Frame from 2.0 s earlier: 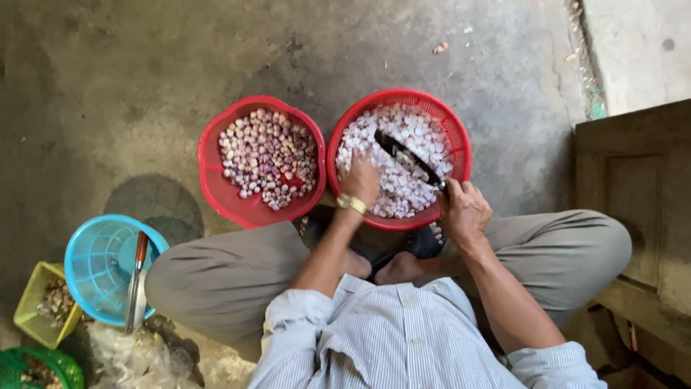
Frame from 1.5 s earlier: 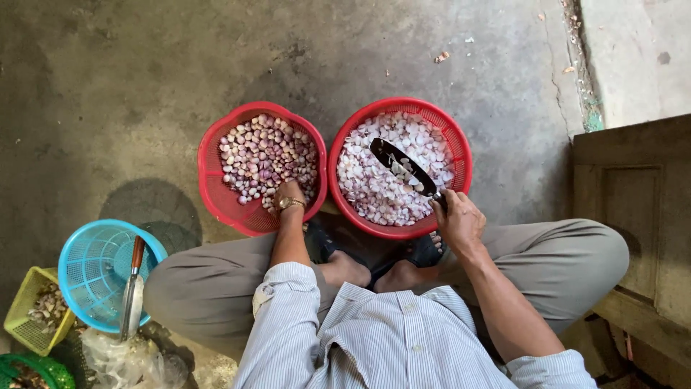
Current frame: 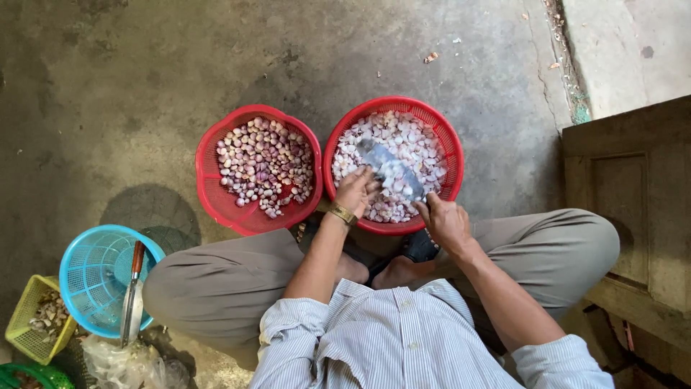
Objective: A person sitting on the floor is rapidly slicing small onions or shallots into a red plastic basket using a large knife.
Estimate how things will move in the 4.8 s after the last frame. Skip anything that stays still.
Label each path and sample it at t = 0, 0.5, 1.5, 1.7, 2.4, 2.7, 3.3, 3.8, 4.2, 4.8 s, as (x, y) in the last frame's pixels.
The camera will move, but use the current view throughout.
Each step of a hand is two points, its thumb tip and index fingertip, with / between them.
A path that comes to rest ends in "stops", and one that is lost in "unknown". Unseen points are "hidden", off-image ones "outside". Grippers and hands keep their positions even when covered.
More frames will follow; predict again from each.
large slicing knife: (396, 173) (395, 175) (404, 170) (400, 178) (396, 171) (396, 168) (393, 182) (425, 164) (427, 161) (403, 164)
left hand: (369, 165)/(369, 174) (369, 165)/(368, 175) (292, 196)/(289, 198) (295, 194)/(293, 196) (345, 160)/(351, 162) (366, 166)/(373, 171) (356, 166)/(350, 164) (365, 136)/(365, 133) (388, 135)/(383, 132) (355, 164)/(359, 167)
right hand: (417, 206)/(429, 209) (417, 208)/(430, 212) (423, 204)/(434, 199) (420, 207)/(430, 201) (417, 206)/(428, 205) (416, 204)/(429, 207) (417, 211)/(427, 208) (440, 201)/(452, 202) (444, 198)/(452, 199) (423, 205)/(431, 201)

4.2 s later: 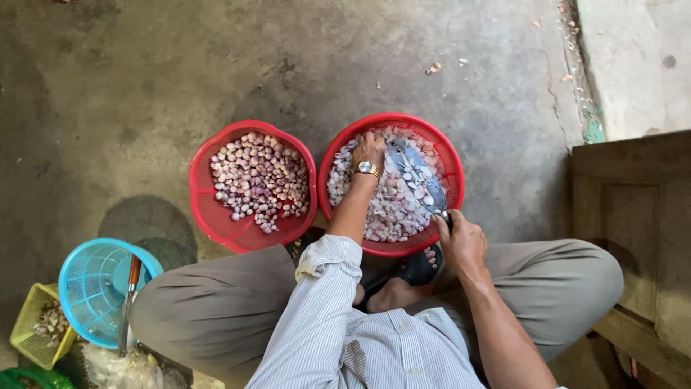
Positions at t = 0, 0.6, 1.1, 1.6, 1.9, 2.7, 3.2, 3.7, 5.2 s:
large slicing knife: (420, 178) (394, 183) (384, 195) (379, 201) (382, 197) (395, 191) (390, 195) (382, 195) (380, 201)
left hand: (382, 147)/(377, 143) (346, 180)/(350, 183) (350, 188)/(356, 202) (357, 187)/(358, 191) (356, 190)/(356, 204) (286, 182)/(281, 184) (284, 200)/(277, 196) (280, 170)/(293, 178) (350, 182)/(358, 191)
right hand: (436, 218)/(445, 218) (413, 226)/(422, 221) (406, 231)/(419, 230) (405, 232)/(419, 235) (406, 234)/(421, 236) (416, 230)/(428, 224) (413, 231)/(425, 225) (405, 230)/(415, 224) (404, 233)/(418, 237)

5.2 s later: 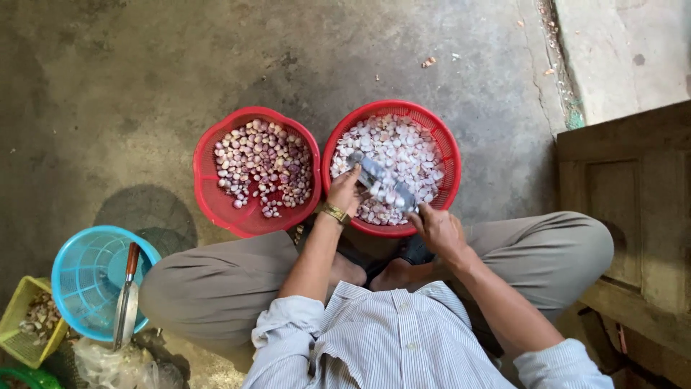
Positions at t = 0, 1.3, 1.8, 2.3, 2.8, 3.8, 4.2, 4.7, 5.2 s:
handful of peeled shallots: hidden hidden (282, 175) (339, 174) hidden hidden hidden hidden hidden
left hand: (359, 165)/(366, 173) (296, 194)/(291, 188) (288, 171)/(290, 175) (349, 171)/(345, 166) (369, 169)/(375, 178) (364, 169)/(366, 175) (342, 172)/(338, 163) (281, 182)/(279, 187) (325, 155)/(335, 155)
right hand: (411, 212)/(424, 217) (418, 209)/(429, 205) (416, 210)/(425, 206) (416, 209)/(425, 203) (414, 206)/(426, 209) (410, 214)/(423, 217) (418, 205)/(431, 206) (416, 208)/(426, 207) (413, 206)/(422, 204)

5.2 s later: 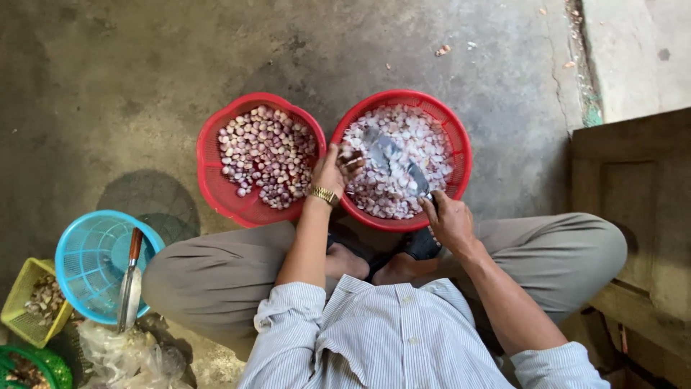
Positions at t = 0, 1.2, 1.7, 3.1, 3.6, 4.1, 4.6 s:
left hand: (333, 144)/(344, 145) (354, 154)/(359, 148) (364, 161)/(363, 151) (369, 160)/(379, 166) (382, 163)/(384, 172) (380, 166)/(377, 174) (376, 163)/(378, 168)

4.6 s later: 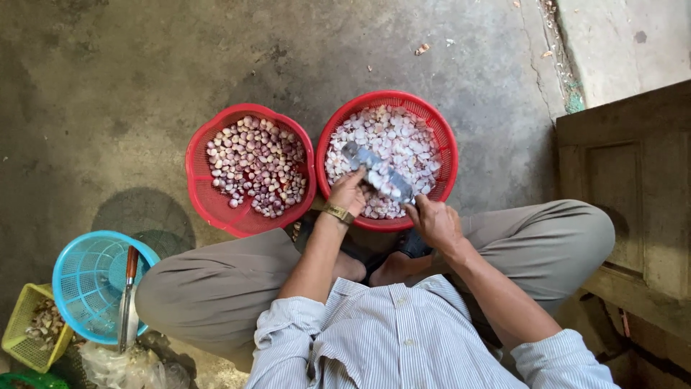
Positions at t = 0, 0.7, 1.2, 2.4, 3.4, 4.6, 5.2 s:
large slicing knife: (382, 174) (395, 164) (381, 180) (392, 162) (390, 168) stops
left hand: (362, 167)/(365, 172) (361, 177)/(362, 176) (341, 158)/(354, 164) (371, 176)/(366, 176) (278, 162)/(278, 166) (354, 162)/(362, 169) (366, 166)/(366, 175)
right hand: (407, 205)/(421, 210) (415, 199)/(426, 203) (410, 208)/(422, 208) (415, 197)/(429, 195) (414, 201)/(425, 198) (407, 202)/(419, 205) (409, 202)/(422, 204)

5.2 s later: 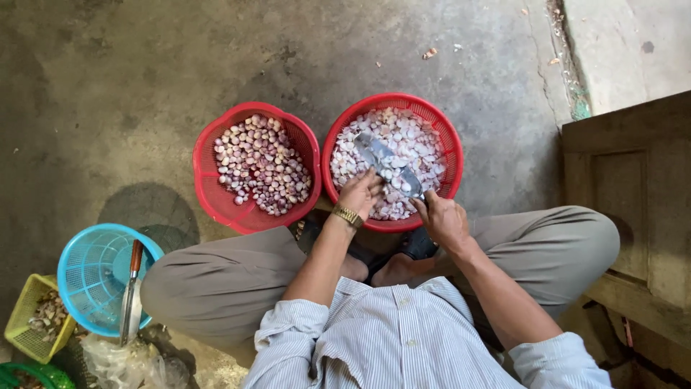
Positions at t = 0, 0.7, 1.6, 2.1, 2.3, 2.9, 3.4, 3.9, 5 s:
large slicing knife: (392, 168) (397, 179) (394, 166) (388, 167) (384, 180) (386, 182) (387, 172) stops
handful of peeled shallots: hidden hidden (295, 162) (374, 193) hidden hidden hidden hidden hidden
left hand: (373, 165)/(372, 174) (278, 161)/(276, 164) (288, 156)/(293, 154) (367, 173)/(370, 171) (360, 172)/(361, 168) (356, 158)/(365, 167) (372, 166)/(370, 175) (368, 163)/(367, 169) (341, 156)/(347, 153)
right hand: (415, 202)/(427, 205) (427, 204)/(434, 192) (413, 201)/(424, 195) (409, 203)/(421, 205) (409, 211)/(422, 214) (410, 209)/(421, 212) stops

